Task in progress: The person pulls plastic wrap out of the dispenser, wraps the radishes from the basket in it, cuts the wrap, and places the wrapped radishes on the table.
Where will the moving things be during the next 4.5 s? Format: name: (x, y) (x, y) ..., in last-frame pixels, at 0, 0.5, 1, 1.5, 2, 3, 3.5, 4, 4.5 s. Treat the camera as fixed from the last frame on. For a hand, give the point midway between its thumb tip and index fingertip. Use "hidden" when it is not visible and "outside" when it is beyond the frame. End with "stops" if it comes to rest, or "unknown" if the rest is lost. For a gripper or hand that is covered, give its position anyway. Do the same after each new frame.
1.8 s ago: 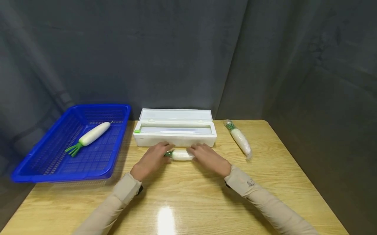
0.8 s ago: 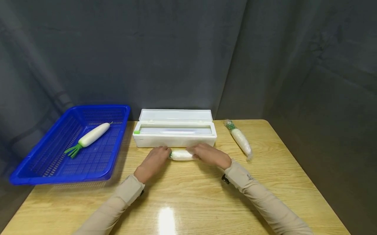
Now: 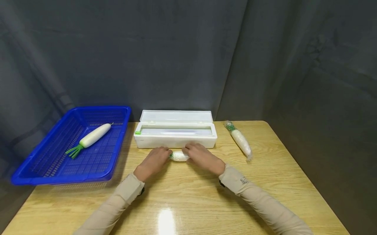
white radish with green leaves: (181, 156) (182, 155) (193, 153) (201, 144) (219, 126) (226, 137) (226, 135) (234, 141) (234, 141)
left hand: (169, 159) (172, 154) (160, 141) (156, 142) (155, 143) (156, 141) (156, 141) (161, 132) (161, 135)
right hand: (187, 159) (189, 159) (199, 157) (205, 148) (222, 130) (231, 139) (224, 134) (205, 135) (204, 136)

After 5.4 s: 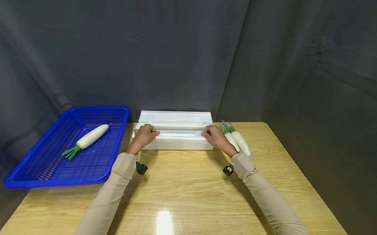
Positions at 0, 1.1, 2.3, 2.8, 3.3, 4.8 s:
left hand: (157, 135) (160, 127) (155, 127) (153, 128) (152, 124) (146, 127)
right hand: (205, 136) (207, 130) (212, 130) (215, 130) (217, 128) (221, 132)

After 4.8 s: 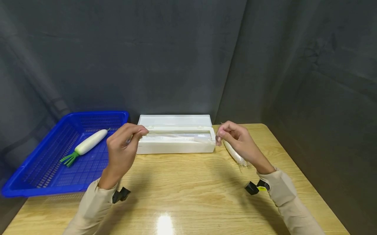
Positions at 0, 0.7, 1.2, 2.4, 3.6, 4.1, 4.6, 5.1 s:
clear plastic wrap sheet: (182, 136) (182, 140) (183, 144) (180, 164) (178, 173) stops
left hand: (146, 132) (147, 138) (148, 145) (152, 184) (156, 212) (156, 212) (157, 209) (155, 211)
right hand: (221, 135) (222, 142) (223, 145) (219, 175) (210, 203) (211, 207) (210, 203) (206, 192)

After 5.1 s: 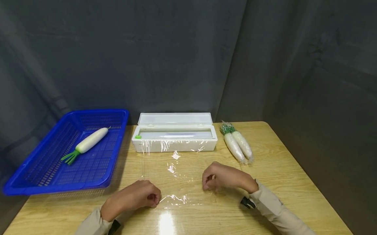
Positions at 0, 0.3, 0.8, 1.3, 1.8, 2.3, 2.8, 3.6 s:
left hand: (156, 209) (155, 208) (153, 206) (156, 208) (157, 207) (161, 195) (155, 176) (131, 153)
right hand: (207, 190) (205, 172) (211, 148) (214, 140) stops

